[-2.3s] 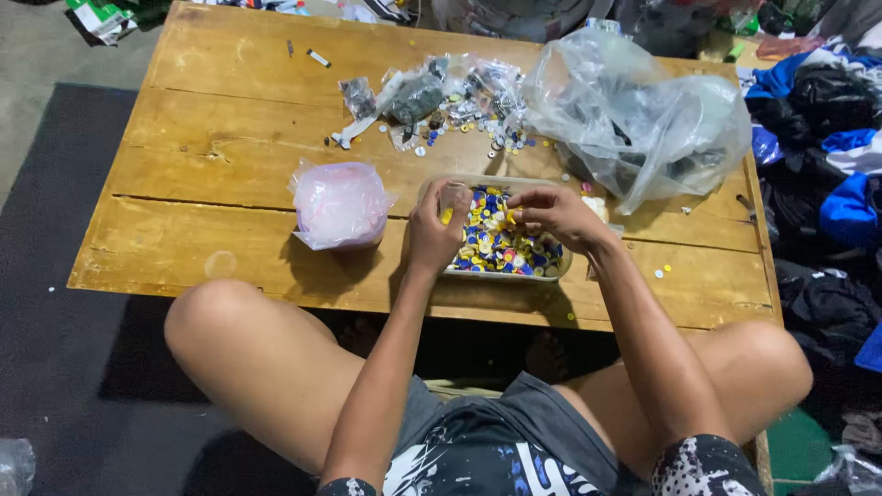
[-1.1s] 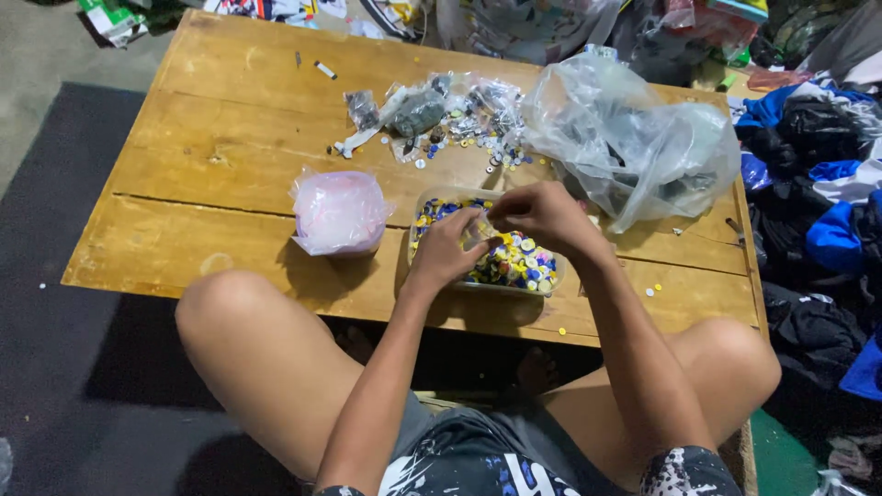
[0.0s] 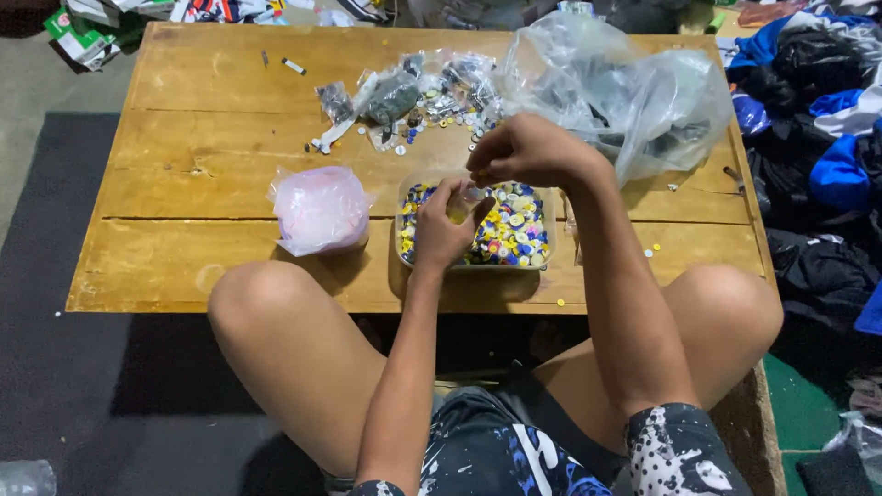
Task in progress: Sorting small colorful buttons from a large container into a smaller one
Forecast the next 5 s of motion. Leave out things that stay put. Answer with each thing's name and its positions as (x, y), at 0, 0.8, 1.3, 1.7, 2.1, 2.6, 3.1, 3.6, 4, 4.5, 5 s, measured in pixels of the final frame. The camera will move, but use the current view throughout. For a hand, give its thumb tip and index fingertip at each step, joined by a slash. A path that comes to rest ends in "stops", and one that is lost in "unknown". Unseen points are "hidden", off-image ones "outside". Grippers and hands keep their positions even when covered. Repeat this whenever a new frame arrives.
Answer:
small clear plastic bag of yellow buttons: (464, 201) (422, 197) (407, 185) (403, 185) (414, 187) (417, 189) (417, 190) (421, 193) (444, 207) (451, 213) (468, 220)
small bunch of yellow buttons: hidden hidden hidden hidden hidden hidden hidden (494, 209) (508, 210) (517, 207) (494, 203)
left hand: (495, 202)/(474, 186) (434, 177)/(432, 172) (405, 173)/(409, 171) (411, 173)/(416, 172) (427, 172)/(427, 170) (430, 174)/(429, 170) (431, 174)/(430, 171) (438, 177)/(436, 177) (466, 198)/(457, 187) (474, 213)/(464, 198) (485, 233)/(473, 207)
right hand: (485, 171)/(465, 171) (487, 171)/(478, 168) (428, 244)/(424, 218) (483, 215)/(475, 204) (513, 200)/(505, 195) (502, 215)/(490, 205) (485, 215)/(483, 205) (510, 204)/(487, 198) (509, 215)/(505, 201) (512, 200)/(510, 191) (501, 203)/(491, 187)

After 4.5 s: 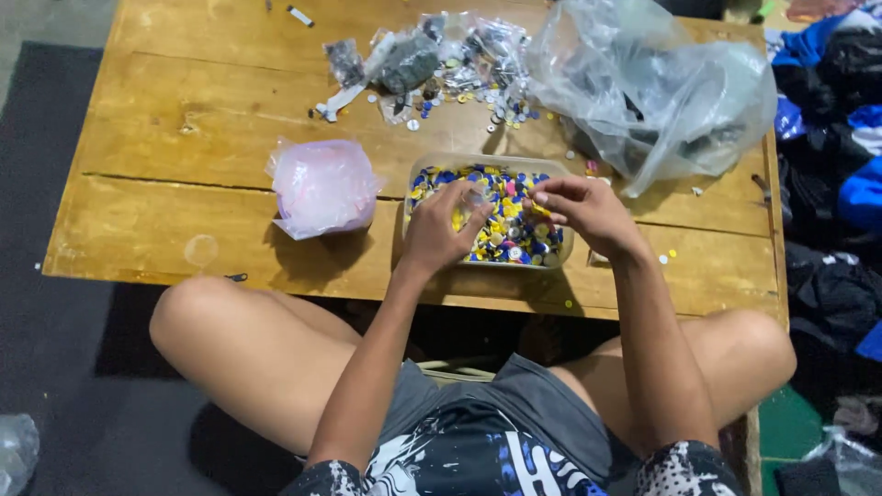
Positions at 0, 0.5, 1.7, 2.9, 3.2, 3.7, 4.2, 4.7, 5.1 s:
small clear plastic bag of yellow buttons: (467, 209) (485, 220) (483, 211) (468, 207) (479, 215) (453, 193) (437, 180) (447, 181) (446, 190)
small bunch of yellow buttons: (537, 208) (516, 204) hidden hidden hidden hidden hidden hidden hidden
left hand: (492, 212)/(482, 194) (503, 235)/(492, 205) (497, 228)/(486, 207) (496, 204)/(491, 189) (501, 222)/(493, 199) (469, 182)/(474, 181) (458, 165)/(460, 164) (471, 168)/(472, 162) (473, 182)/(466, 169)
right hand: (533, 200)/(531, 190) (523, 206)/(514, 187) (497, 208)/(487, 189) (527, 203)/(506, 183) (510, 199)/(500, 174) (511, 186)/(504, 163) (479, 224)/(477, 192) (510, 214)/(496, 194) (526, 213)/(518, 203)

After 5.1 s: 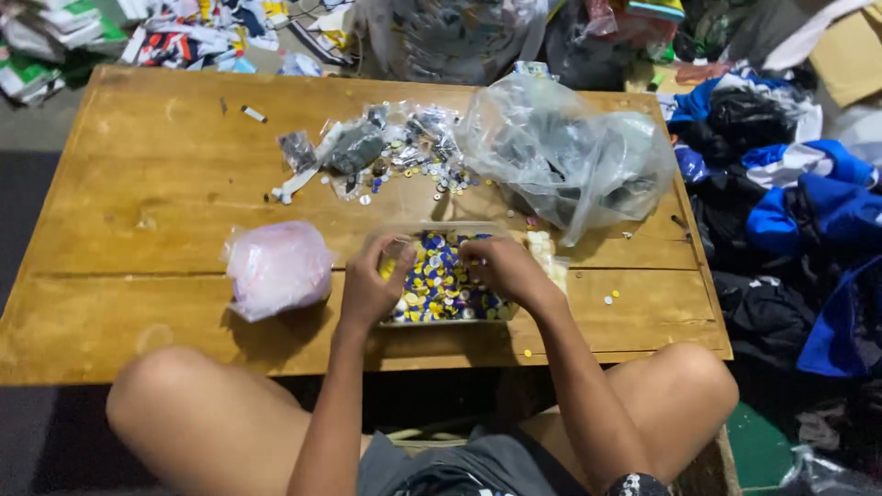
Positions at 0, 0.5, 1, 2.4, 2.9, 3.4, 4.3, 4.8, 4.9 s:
small clear plastic bag of yellow buttons: (391, 260) (398, 271) (399, 267) (416, 266) (419, 269) (421, 272) (426, 276) stops
left hand: (415, 250)/(409, 239) (426, 260)/(414, 252) (421, 257)/(414, 249) (438, 264)/(423, 254) (442, 273)/(430, 258) (440, 278)/(430, 263) (441, 281)/(431, 261) stops
right hand: (472, 270)/(464, 262) (457, 298)/(450, 269) (462, 260)/(456, 252) (460, 246)/(455, 235) (454, 250)/(450, 243) (459, 256)/(453, 247) (458, 251)/(452, 247) (465, 262)/(453, 245) (457, 264)/(443, 247)

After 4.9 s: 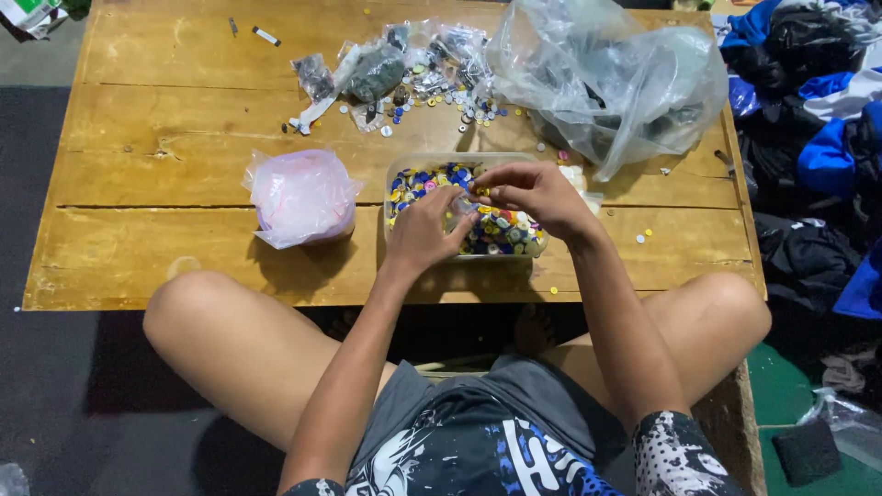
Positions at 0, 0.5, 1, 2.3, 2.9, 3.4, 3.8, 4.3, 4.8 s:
small clear plastic bag of yellow buttons: (459, 209) (458, 210) (458, 211) (467, 209) (482, 211) (430, 192) (420, 196) (426, 201) (430, 201)
left hand: (472, 219)/(467, 197) (475, 219)/(465, 197) (460, 231)/(471, 183) (484, 221)/(478, 189) (471, 230)/(483, 196) (448, 199)/(432, 177) (444, 196)/(432, 174) (453, 194)/(442, 185) (463, 200)/(445, 178)
right hand: (492, 194)/(477, 176) (478, 199)/(466, 184) (483, 200)/(466, 176) (475, 209)/(477, 186) (497, 193)/(484, 161) (491, 216)/(487, 186) (472, 215)/(464, 192) (509, 191)/(487, 168) (498, 184)/(489, 168)

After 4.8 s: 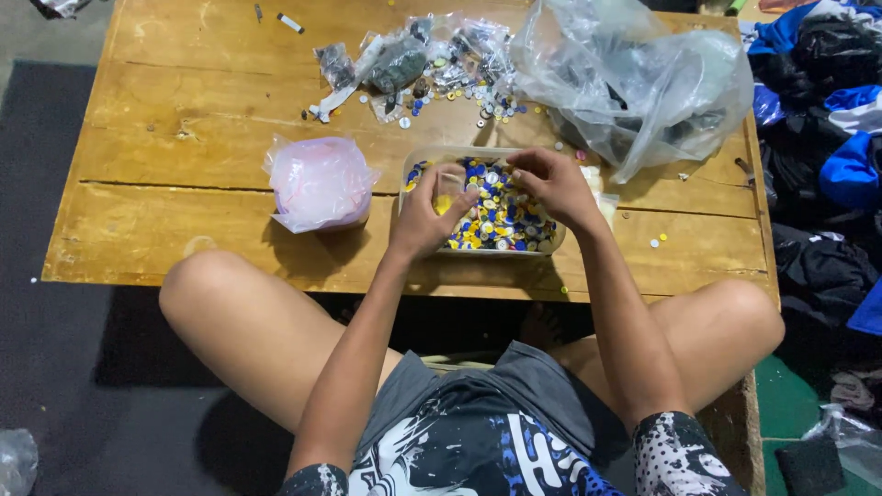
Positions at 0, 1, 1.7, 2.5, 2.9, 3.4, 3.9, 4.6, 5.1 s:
small clear plastic bag of yellow buttons: (446, 192) (440, 187) (441, 186) (443, 191) (443, 190) (444, 190) (433, 183) stops
left hand: (480, 192)/(463, 170) (465, 177)/(451, 167) (465, 178)/(455, 170) (468, 184)/(461, 172) (468, 183)/(461, 173) (469, 183)/(463, 172) (456, 172)/(453, 164) stops
right hand: (514, 179)/(505, 162) (472, 236)/(455, 214) (503, 182)/(494, 172) (510, 183)/(503, 174) (501, 186)/(504, 181) (504, 173)/(491, 170) (461, 212)/(459, 197) (459, 222)/(456, 207) (471, 192)/(467, 185)

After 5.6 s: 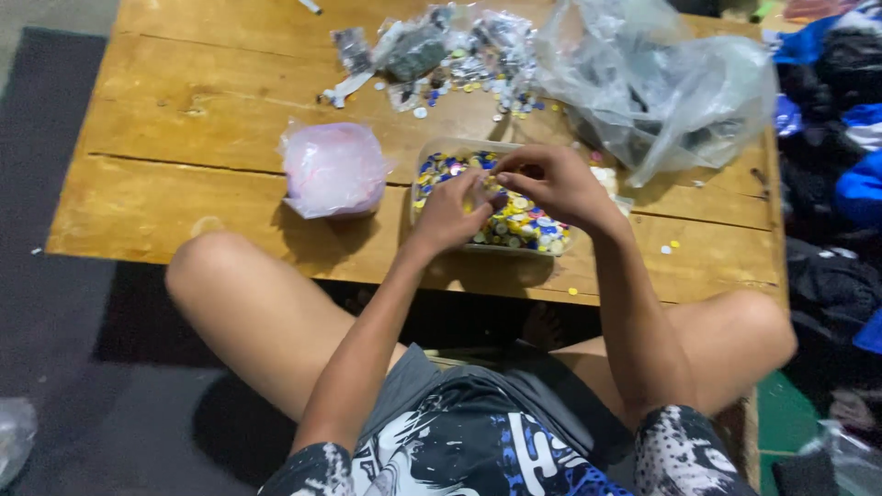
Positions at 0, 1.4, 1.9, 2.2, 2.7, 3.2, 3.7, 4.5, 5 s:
left hand: (492, 208)/(491, 176) (497, 182)/(485, 175) (492, 183)/(482, 177) (497, 187)/(490, 181) (498, 185)/(490, 181) (500, 183)/(493, 181) (499, 186)/(492, 181) (500, 203)/(493, 190) (496, 205)/(492, 192)
right hand: (500, 181)/(495, 171) (507, 235)/(484, 208) (500, 192)/(491, 170) (524, 206)/(506, 175) (511, 198)/(507, 181) (504, 195)/(507, 179) (517, 198)/(512, 182) (512, 185)/(509, 170) (522, 176)/(508, 164)

